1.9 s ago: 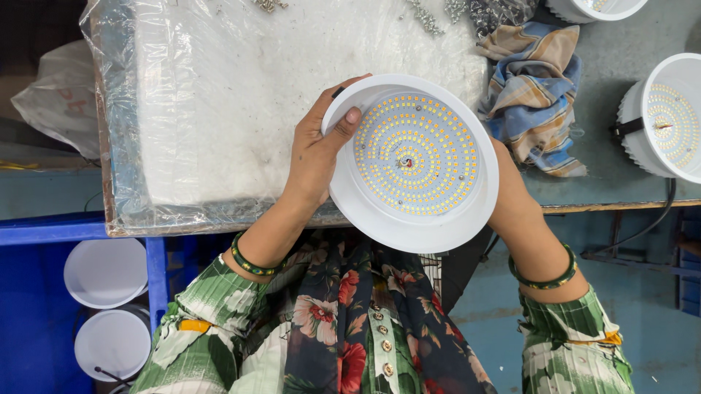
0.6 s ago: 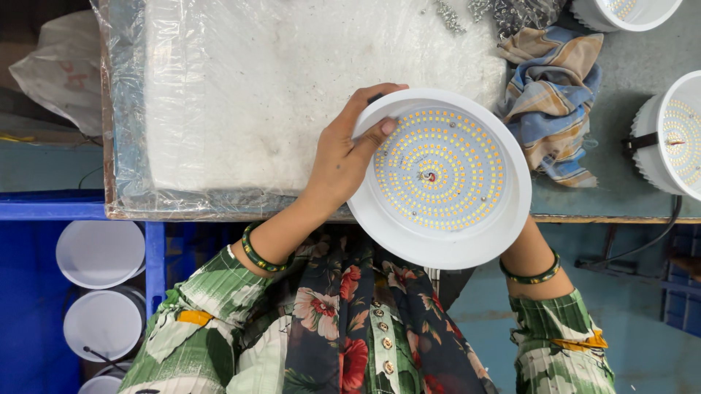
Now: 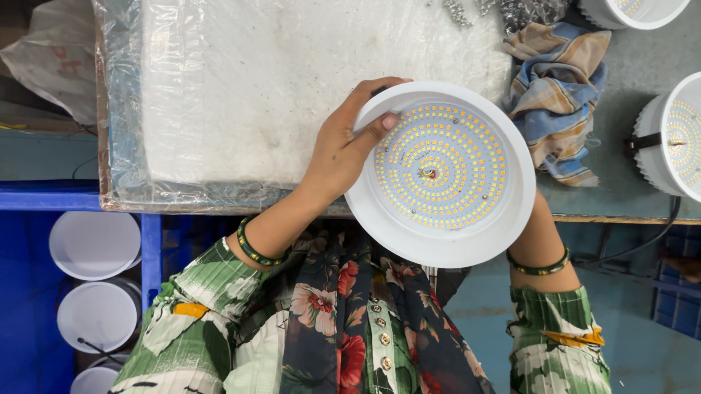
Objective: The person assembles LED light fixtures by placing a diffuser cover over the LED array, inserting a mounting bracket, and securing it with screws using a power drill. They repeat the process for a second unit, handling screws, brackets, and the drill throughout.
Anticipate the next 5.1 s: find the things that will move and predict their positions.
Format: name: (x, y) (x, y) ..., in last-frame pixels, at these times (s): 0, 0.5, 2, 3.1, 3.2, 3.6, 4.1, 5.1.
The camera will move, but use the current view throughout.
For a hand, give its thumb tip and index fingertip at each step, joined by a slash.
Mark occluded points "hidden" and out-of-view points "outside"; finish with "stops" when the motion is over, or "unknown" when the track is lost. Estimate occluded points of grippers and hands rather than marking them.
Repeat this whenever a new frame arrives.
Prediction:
white round LED light fixture with black cable: (438, 174) (435, 193) (428, 205) (436, 189) (435, 198) (441, 177) (448, 129) (401, 129)
left hand: (396, 117)/(402, 87) (409, 131)/(421, 104) (405, 137)/(413, 109) (409, 127)/(408, 95) (411, 133)/(415, 104) (400, 117)/(406, 89) (386, 93)/(379, 55) (384, 115)/(381, 82)
right hand: (455, 168)/(456, 145) (459, 182)/(459, 159) (442, 176)/(444, 150) (450, 187)/(450, 161) (460, 184)/(460, 158) (479, 169)/(476, 144) (520, 143)/(532, 96) (472, 170)/(473, 130)

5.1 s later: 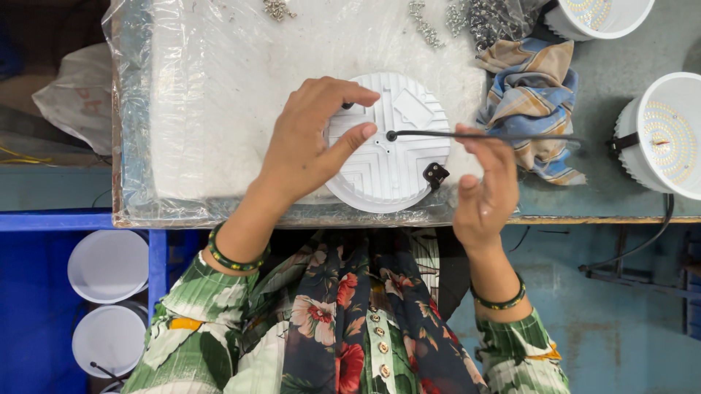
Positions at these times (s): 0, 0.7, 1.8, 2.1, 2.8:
white round LED light fixture with black cable: (388, 142) (386, 136) (368, 127) (364, 122) (369, 129)
left hand: (372, 130)/(368, 100) (387, 190)/(355, 117) (364, 53)/(355, 67) (354, 84)/(331, 75) (320, 110)/(321, 66)
right hand: (458, 176)/(458, 140) (413, 150)/(407, 113) (413, 175)/(417, 157) (417, 159)/(436, 113) (371, 203)/(412, 122)

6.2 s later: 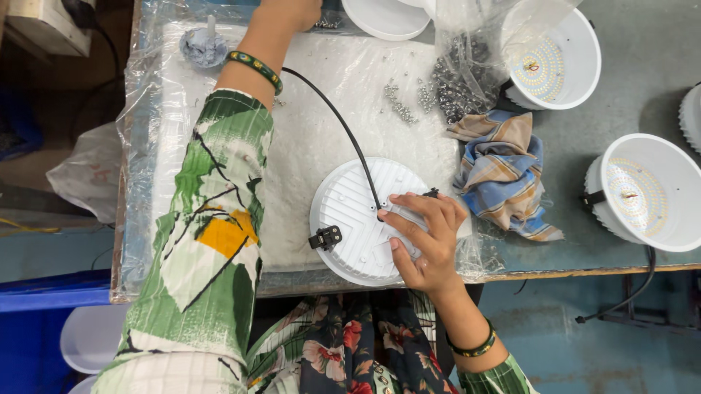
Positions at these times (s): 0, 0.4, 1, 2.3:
small black cable clamp: hidden (302, 40) (331, 64) (308, 178)
small black cable clamp: hidden (300, 47) (327, 80) hidden
right hand: (392, 242)/(384, 214) (389, 237)/(382, 210) (390, 232)/(383, 208) (406, 230)/(400, 208)

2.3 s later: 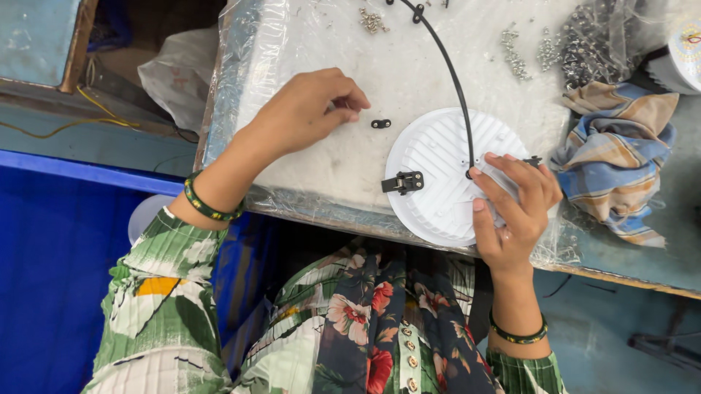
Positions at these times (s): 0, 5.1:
small black cable clamp: (380, 124) (452, 145)
left hand: (356, 115)/(362, 104) (438, 139)/(439, 132)
right hand: (473, 200)/(473, 175) (471, 199)/(454, 161)

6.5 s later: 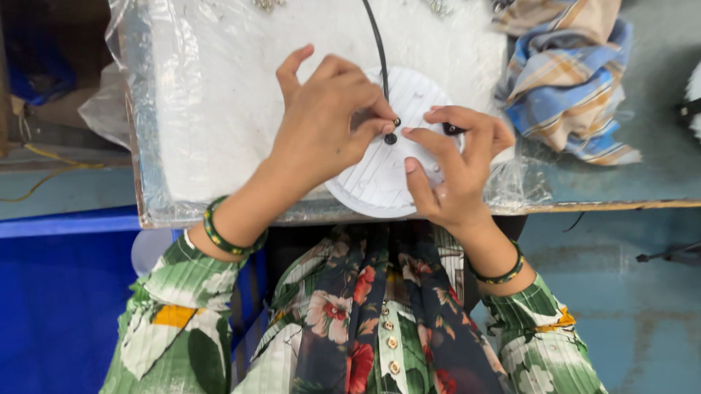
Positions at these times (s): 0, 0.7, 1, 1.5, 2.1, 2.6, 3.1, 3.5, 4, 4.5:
small black cable clamp: (391, 123) (405, 124) stops
green electric screwdriver: hidden hidden hidden (611, 89) (588, 32) (570, 34) (544, 63) (559, 50) (546, 69) (542, 67)
left hand: (391, 124)/(385, 123) (408, 132)/(405, 125) (414, 135)/(410, 130) (414, 131)/(410, 127) (409, 135)/(408, 128) (411, 136)/(409, 129) (414, 141)/(411, 133) (417, 134)/(414, 123) (419, 177)/(428, 116) (421, 181)/(427, 115)
right hand: (409, 156)/(413, 129) outside outside outside/(692, 2) outside/(573, 1) outside (527, 33)/outside (577, 11)/outside (674, 34)/outside (689, 37)/(593, 29)

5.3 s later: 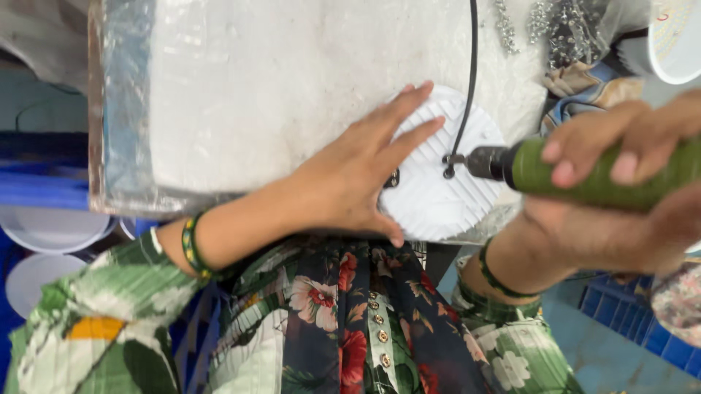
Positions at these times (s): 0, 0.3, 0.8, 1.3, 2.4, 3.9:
green electric screwdriver: (586, 170) (552, 225) (564, 287) (566, 216) (602, 174) (563, 180)
left hand: (403, 245)/(441, 118) (416, 273)/(449, 144) (416, 289)/(449, 159) (415, 260)/(451, 133) (392, 238)/(432, 115) (397, 246)/(436, 120)
right hand: (696, 184)/(661, 153) (541, 273)/(621, 272) (622, 330)/(636, 339) (631, 258)/(630, 255) outside/(685, 204) outside/(663, 241)

